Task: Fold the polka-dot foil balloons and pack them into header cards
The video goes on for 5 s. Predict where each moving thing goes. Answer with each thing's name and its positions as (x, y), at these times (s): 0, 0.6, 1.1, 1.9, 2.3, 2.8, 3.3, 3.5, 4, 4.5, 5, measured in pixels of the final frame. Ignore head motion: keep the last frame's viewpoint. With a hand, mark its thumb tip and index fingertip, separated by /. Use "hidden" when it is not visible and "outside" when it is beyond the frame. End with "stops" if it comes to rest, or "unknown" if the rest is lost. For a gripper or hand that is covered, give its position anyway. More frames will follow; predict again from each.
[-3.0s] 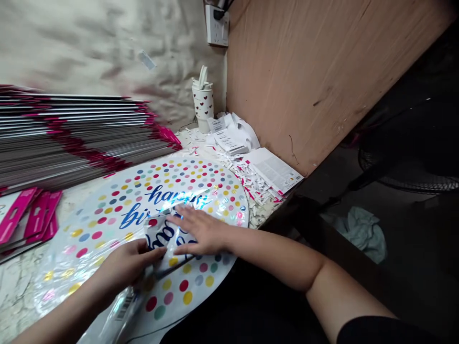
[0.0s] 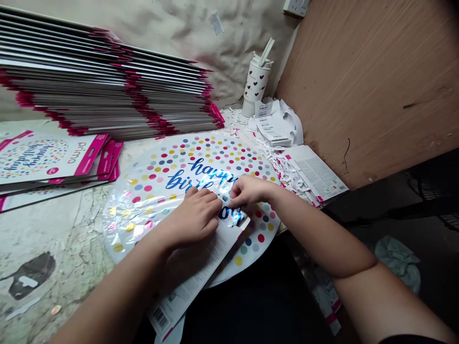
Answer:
white and pink header card sleeve: (197, 263) (181, 243) (219, 230) (220, 230) (225, 224) (230, 233) (231, 231) (231, 233) (190, 225) (206, 215) (204, 205)
left hand: (212, 218)/(214, 219) (196, 205)/(192, 210) (198, 215)/(202, 205) (203, 228)/(205, 262) (204, 227)/(207, 258) (222, 230)/(222, 259) (218, 232)/(217, 262) (211, 233)/(213, 259) (156, 245)/(150, 216) (196, 274)/(207, 256) (184, 246)/(197, 238)
right hand: (230, 210)/(236, 207) (216, 192)/(215, 178) (221, 191)/(219, 183) (207, 216)/(203, 218) (233, 197)/(228, 200) (217, 223)/(214, 224) (217, 224)/(216, 228) (247, 202)/(240, 202) (210, 237)/(187, 232) (228, 259)/(220, 254) (223, 241)/(207, 225)

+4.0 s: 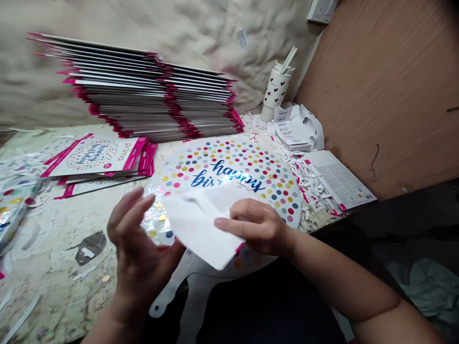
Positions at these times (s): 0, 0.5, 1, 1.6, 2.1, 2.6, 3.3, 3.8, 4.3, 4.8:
white and pink header card sleeve: (212, 220) (224, 213) (223, 203) (218, 198) (225, 198) (251, 186) (92, 155) stops
polka-dot foil birthday balloon: (222, 191) (222, 191) (222, 191) (222, 191) (222, 191) (222, 191) (222, 191) (222, 191) (222, 203) (222, 194)
left hand: (189, 232)/(188, 205) (217, 265)/(227, 249) (208, 238)/(218, 232) (207, 224)/(205, 225) (207, 228)/(211, 235) (196, 228)/(192, 198) (173, 208)/(181, 198) (222, 284)/(241, 273) (224, 250)/(217, 260) (148, 246)/(153, 219)
right hand: (234, 230)/(215, 223) (247, 255)/(239, 250) (242, 237)/(227, 221) (226, 241)/(218, 232) (226, 226)/(221, 231) (251, 202)/(247, 193) (247, 207)/(240, 200) (247, 226)/(238, 220) (229, 254)/(227, 255) (236, 219)/(239, 227)

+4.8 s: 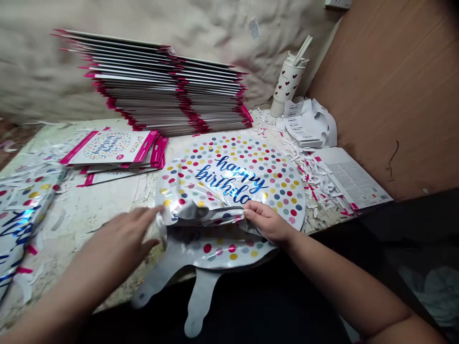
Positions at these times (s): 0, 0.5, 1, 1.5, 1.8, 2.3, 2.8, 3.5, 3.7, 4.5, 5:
polka-dot foil birthday balloon: (231, 186) (225, 188) (228, 182) (225, 168) (225, 170) (221, 176) (194, 167) (195, 168) (227, 122) (225, 209) (221, 197)
left hand: (159, 233)/(164, 208) (179, 236)/(200, 226) (158, 211)/(169, 204) (208, 207)/(203, 187) (208, 206)/(205, 185) (249, 203)/(234, 180) (220, 209)/(215, 210) (187, 225)/(187, 211) (188, 223)/(175, 191) (246, 204)/(253, 189) (189, 204)/(195, 187)
right hand: (244, 211)/(246, 220) (295, 216)/(283, 196) (294, 187)/(287, 185) (274, 144)/(285, 143) (222, 207)/(221, 181) (268, 168)/(280, 155) (186, 210)/(162, 196) (188, 188)/(186, 189) (244, 123)/(237, 120) (261, 220)/(248, 216) (255, 188)/(262, 196)

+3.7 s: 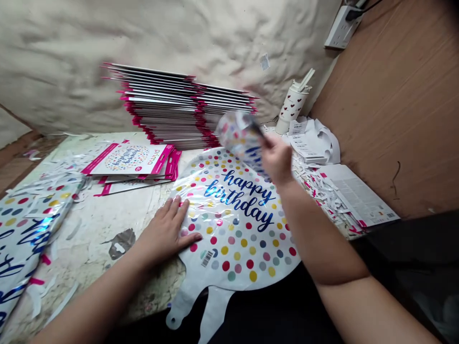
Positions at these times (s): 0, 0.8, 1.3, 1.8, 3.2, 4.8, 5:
polka-dot foil birthday balloon: (242, 140) (236, 225) (232, 211) (230, 213) (261, 242) (235, 200) (217, 189)
white and pink header card sleeve: (359, 196) (359, 196) (359, 196) (359, 196) (359, 196) (370, 189) (281, 213)
left hand: (200, 236)/(188, 203) (257, 218)/(263, 203) (202, 216)/(207, 199) (237, 250)/(239, 220) (242, 248)/(252, 242) (234, 203)/(232, 207) (216, 194)/(213, 194)
right hand: (260, 143)/(253, 139) (273, 235)/(261, 231) (266, 202)/(272, 210) (269, 197)/(268, 185) (278, 246)/(271, 244) (411, 210)/(394, 195) (281, 248)/(270, 236)

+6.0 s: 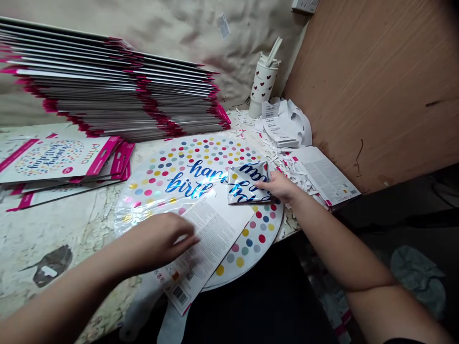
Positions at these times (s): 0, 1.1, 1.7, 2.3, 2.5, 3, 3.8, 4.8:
polka-dot foil birthday balloon: (249, 183) (249, 206) (239, 203) hidden hidden hidden hidden hidden
white and pink header card sleeve: (204, 244) (206, 256) (211, 250) (208, 216) (228, 235) (221, 227) (222, 234) (189, 212)
left hand: (197, 237)/(193, 243) (228, 218)/(225, 220) (226, 212)/(228, 215) (203, 191)/(191, 168) (200, 214)/(199, 194) (207, 226)/(204, 251) (206, 231)/(203, 254) (185, 230)/(186, 227)
right hand: (254, 185)/(254, 181) (253, 212)/(251, 207) (233, 201)/(233, 194) (230, 203)/(223, 184) (231, 196)/(228, 176) (212, 220)/(209, 223) (208, 221)/(212, 222) (278, 239)/(270, 219)

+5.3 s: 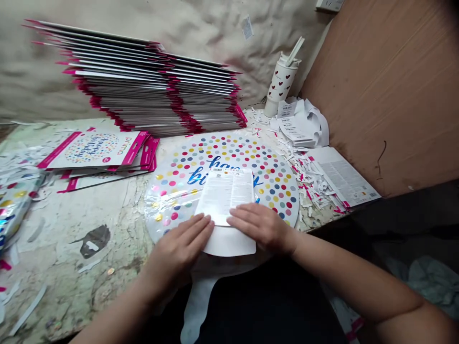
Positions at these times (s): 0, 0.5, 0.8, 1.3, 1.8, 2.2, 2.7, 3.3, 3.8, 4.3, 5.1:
white and pink header card sleeve: (227, 210) (231, 198) (229, 194) (217, 192) (226, 190) (248, 203) (57, 148) (93, 145) stops
left hand: (198, 241)/(216, 228) (225, 239)/(227, 234) (216, 215)/(216, 203) (210, 213)/(211, 214) (218, 216)/(217, 220) (211, 226)/(222, 216) (57, 175)/(73, 160) (232, 264)/(239, 243) (224, 231)/(227, 236) (151, 232)/(158, 229) (191, 266)/(193, 274)
right hand: (245, 229)/(229, 223) (248, 232)/(251, 233) (246, 228)/(230, 216) (233, 225)/(225, 217) (226, 212)/(226, 216) (263, 207)/(256, 189) (240, 190)/(236, 175) (245, 200)/(239, 194) (238, 246)/(232, 224) (240, 210)/(253, 219) (249, 196)/(253, 200)

